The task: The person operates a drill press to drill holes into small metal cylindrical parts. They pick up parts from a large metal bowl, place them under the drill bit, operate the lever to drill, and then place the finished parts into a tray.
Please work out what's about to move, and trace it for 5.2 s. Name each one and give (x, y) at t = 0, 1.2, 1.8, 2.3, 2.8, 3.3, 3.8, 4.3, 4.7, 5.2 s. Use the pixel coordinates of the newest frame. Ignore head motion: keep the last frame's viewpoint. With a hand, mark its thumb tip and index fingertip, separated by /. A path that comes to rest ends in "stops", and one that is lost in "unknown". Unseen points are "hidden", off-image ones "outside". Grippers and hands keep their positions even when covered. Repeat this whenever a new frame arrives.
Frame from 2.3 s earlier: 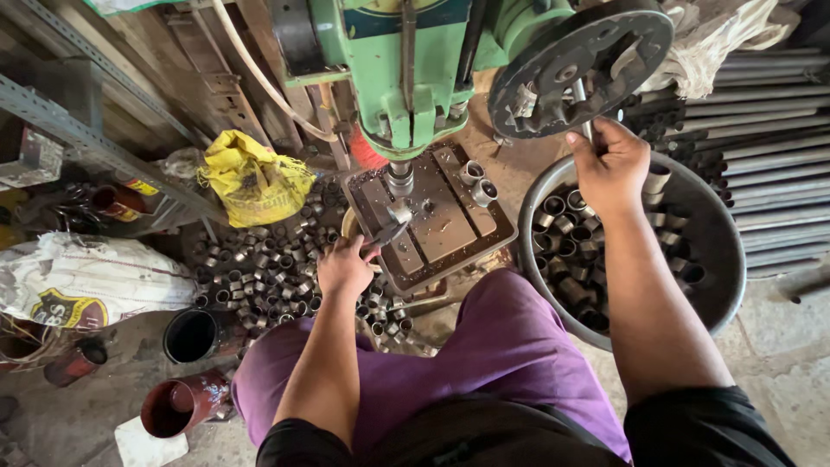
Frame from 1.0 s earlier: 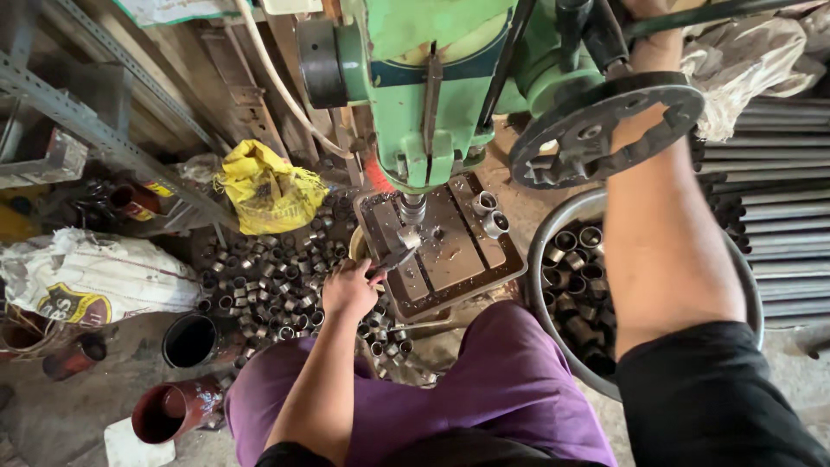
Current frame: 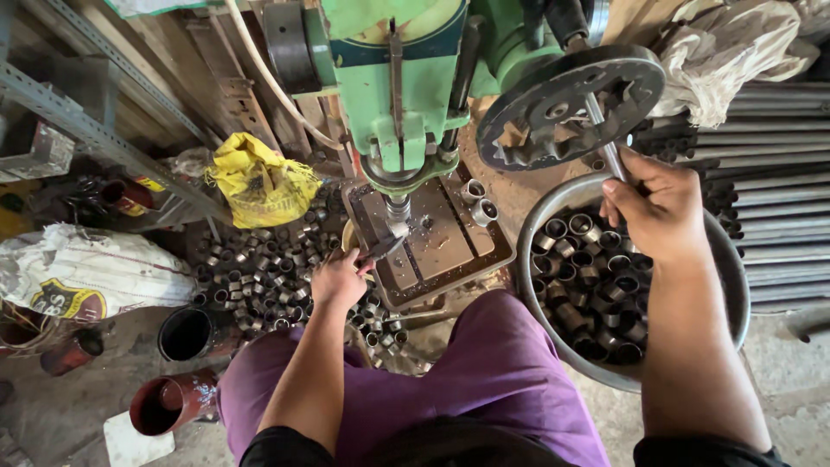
red-handled pliers: (381, 249) (370, 249) (309, 297) (349, 278) (409, 294) (424, 290) (420, 291) (373, 250) stops
drill press feed wheel with levers: (573, 108) (533, 104) (548, 110) (548, 110) (548, 110) (548, 110) (548, 110) (561, 106) (577, 102) (590, 106)
small metal sleeve: hidden hidden hidden (598, 237) (568, 270) (469, 278) (446, 266) (389, 231) stops
left hand: (370, 262)/(358, 255) (346, 280)/(346, 257) (305, 309)/(286, 295) (337, 316)/(339, 300) (384, 319)/(399, 304) (399, 327)/(417, 316) (386, 313)/(402, 303) (364, 260)/(352, 246) (365, 267)/(354, 243) (369, 261)/(359, 242)
right hand: (608, 181)/(599, 151) (685, 231)/(789, 215) (600, 272)/(603, 262) (586, 245)/(597, 231) (585, 274)/(575, 246) (483, 283)/(461, 268) (472, 267)/(470, 227) (696, 195)/(701, 170) (681, 167)/(689, 136) (640, 162)/(632, 156)

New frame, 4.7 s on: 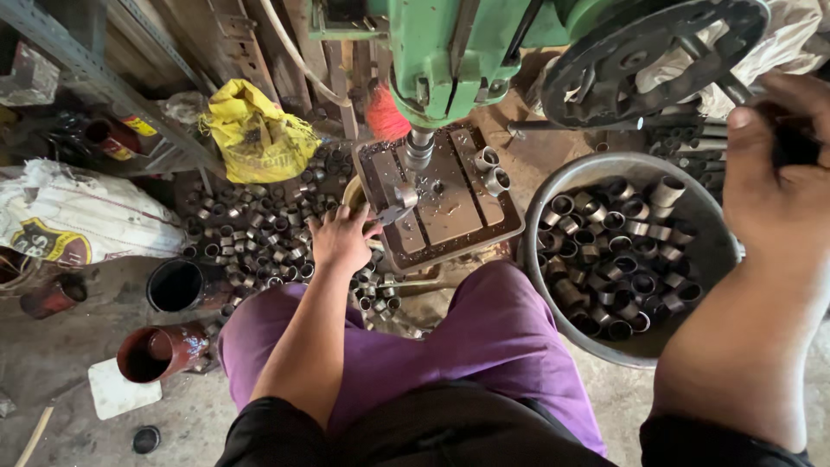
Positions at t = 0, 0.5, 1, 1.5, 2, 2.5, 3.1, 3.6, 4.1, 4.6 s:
drill press feed wheel with levers: (646, 60) (657, 66) (662, 68) (650, 74) (628, 68) (643, 64) (681, 54) (674, 63) (656, 70) (620, 84)
right hand: (750, 140)/(765, 107) (704, 132)/(693, 125) (669, 147)/(655, 134) (622, 153)/(624, 146) (618, 141)/(616, 137) (614, 138)/(613, 141) (618, 129)/(612, 140) (628, 122)/(604, 147) (614, 90)/(598, 98) outside

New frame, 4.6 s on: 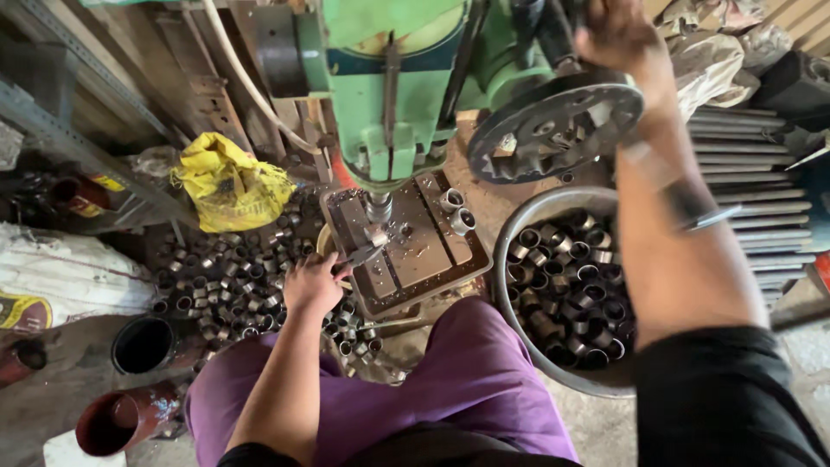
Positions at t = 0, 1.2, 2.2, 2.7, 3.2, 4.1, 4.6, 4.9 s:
red-handled pliers: (359, 256) (358, 254) (351, 251) (280, 305) (334, 284) (432, 330) (420, 327) (423, 316)
drill press feed wheel with levers: (554, 128) (546, 117) (535, 132) stops
small metal sleeve: hidden hidden hidden hidden hidden (470, 316) (458, 306) (459, 296)
left hand: (348, 267)/(335, 255) (347, 267)/(335, 257) (329, 280)/(325, 255) (286, 310)/(260, 283) (316, 308)/(319, 301) (401, 347)/(405, 337) (403, 342)/(404, 335) (393, 341)/(405, 332)
right hand: (590, 29)/(591, 9) (562, 183)/(558, 179) (631, 245)/(741, 234) (612, 274)/(620, 266) (632, 242)/(644, 225) (485, 324)/(473, 276) (454, 315)/(448, 255) (458, 304)/(458, 248)

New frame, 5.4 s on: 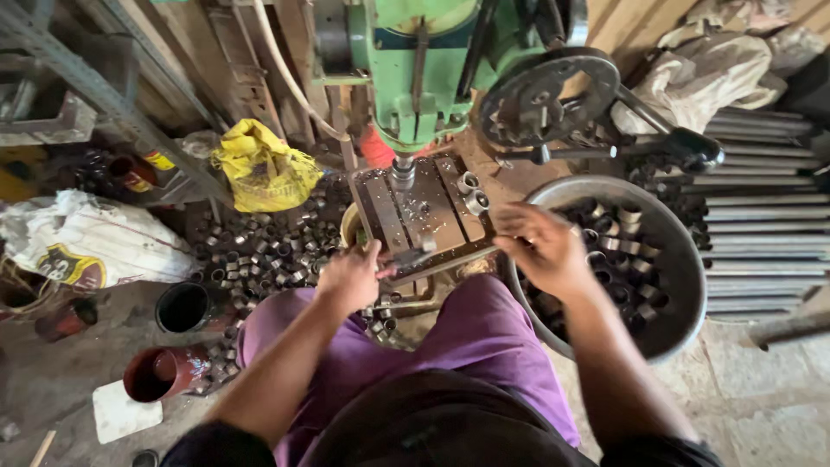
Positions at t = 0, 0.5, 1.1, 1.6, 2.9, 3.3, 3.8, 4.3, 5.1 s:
red-handled pliers: (405, 259) (382, 219) stops
drill press feed wheel with levers: (547, 99) (559, 91) (562, 100) (554, 96) (589, 91) (588, 91) (585, 91) (592, 94) (567, 92)
small metal sleeve: (427, 245) (396, 203) (394, 206) (394, 204) (397, 205) (398, 205) (398, 205) (400, 205) (394, 209)
left hand: (375, 274)/(369, 260) (368, 231)/(360, 215) (365, 237)/(356, 227) (364, 236)/(352, 222) (371, 234)/(355, 227) (371, 234)/(355, 228) (369, 234)/(353, 227) (368, 236)/(361, 235) (367, 237)/(353, 226)
right hand: (497, 241)/(501, 209) (632, 117)/(649, 88) (574, 147)/(570, 159) (560, 147)/(562, 162) (564, 143)/(564, 160) (568, 139)/(561, 152) (568, 138)/(556, 151) (570, 119)/(558, 131) (628, 101)/(609, 96)

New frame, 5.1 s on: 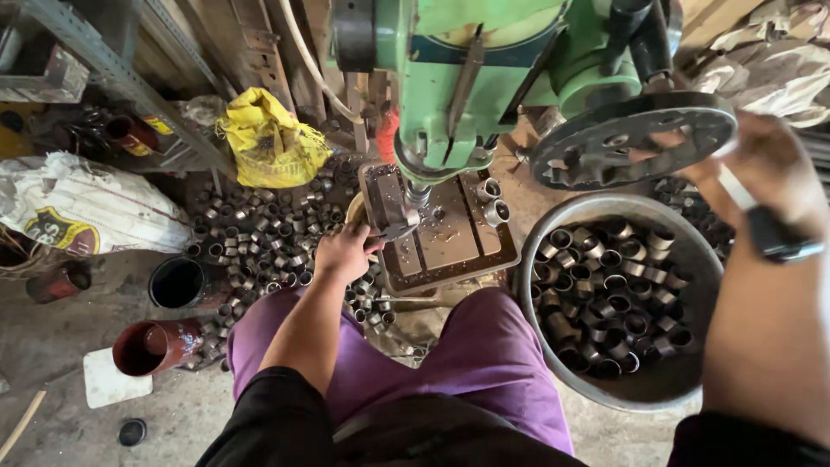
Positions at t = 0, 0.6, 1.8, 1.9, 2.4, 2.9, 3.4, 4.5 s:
red-handled pliers: (393, 232) (397, 231) (397, 232) (399, 233) (401, 236) (386, 239) (292, 257) (443, 287)
left hand: (378, 243)/(365, 229) (381, 244)/(367, 234) (382, 242)/(369, 233) (368, 249)/(368, 241) (384, 248)/(372, 238) (357, 260)/(360, 238) (285, 293)/(277, 266) (414, 300)/(417, 287)
right hand: (696, 158)/(673, 148) (639, 188)/(638, 191) (632, 188)/(631, 194) (614, 187)/(613, 187) (756, 248)/outside (775, 318)/outside (639, 330)/(647, 325) (502, 288)/(511, 266)

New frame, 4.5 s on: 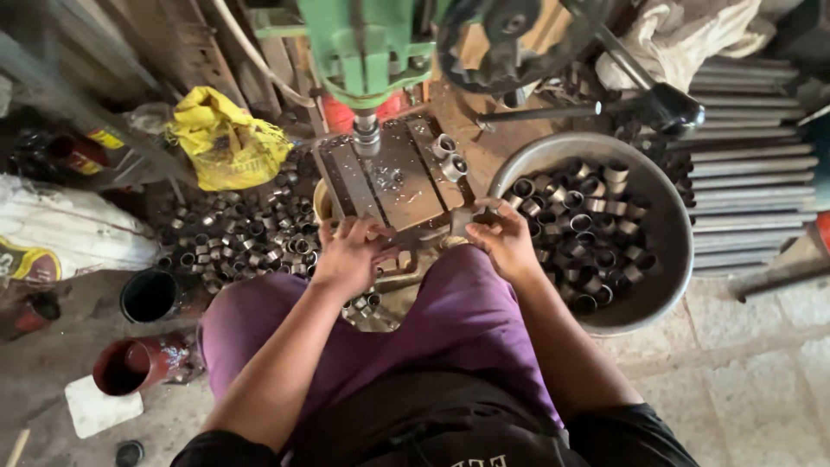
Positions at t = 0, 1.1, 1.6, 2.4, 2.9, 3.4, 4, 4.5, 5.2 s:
red-handled pliers: (415, 237) (378, 221) (356, 197) (357, 199) (357, 196) (360, 198) (354, 195) (355, 197) (360, 201)
drill press feed wheel with levers: (519, 26) (519, 26) (548, 23) (565, 27) (557, 28) (561, 25) (546, 26) (542, 31) (556, 40)
small metal sleeve: (462, 222) (396, 205) (372, 180) (373, 180) (373, 177) (376, 179) (372, 176) (371, 177) (378, 181)
left hand: (389, 254)/(389, 242) (367, 230)/(351, 221) (345, 211)/(332, 202) (345, 211)/(334, 196) (345, 209)/(334, 201) (347, 210)/(333, 203) (344, 207)/(332, 199) (346, 209)/(329, 204) (340, 219)/(334, 200)
right hand: (472, 228)/(477, 205) (509, 199)/(510, 184) (649, 48)/(657, 30) (559, 99)/(558, 115) (557, 98)/(558, 110) (554, 95)/(556, 109) (549, 84)/(542, 104) (551, 83)/(540, 104) outside

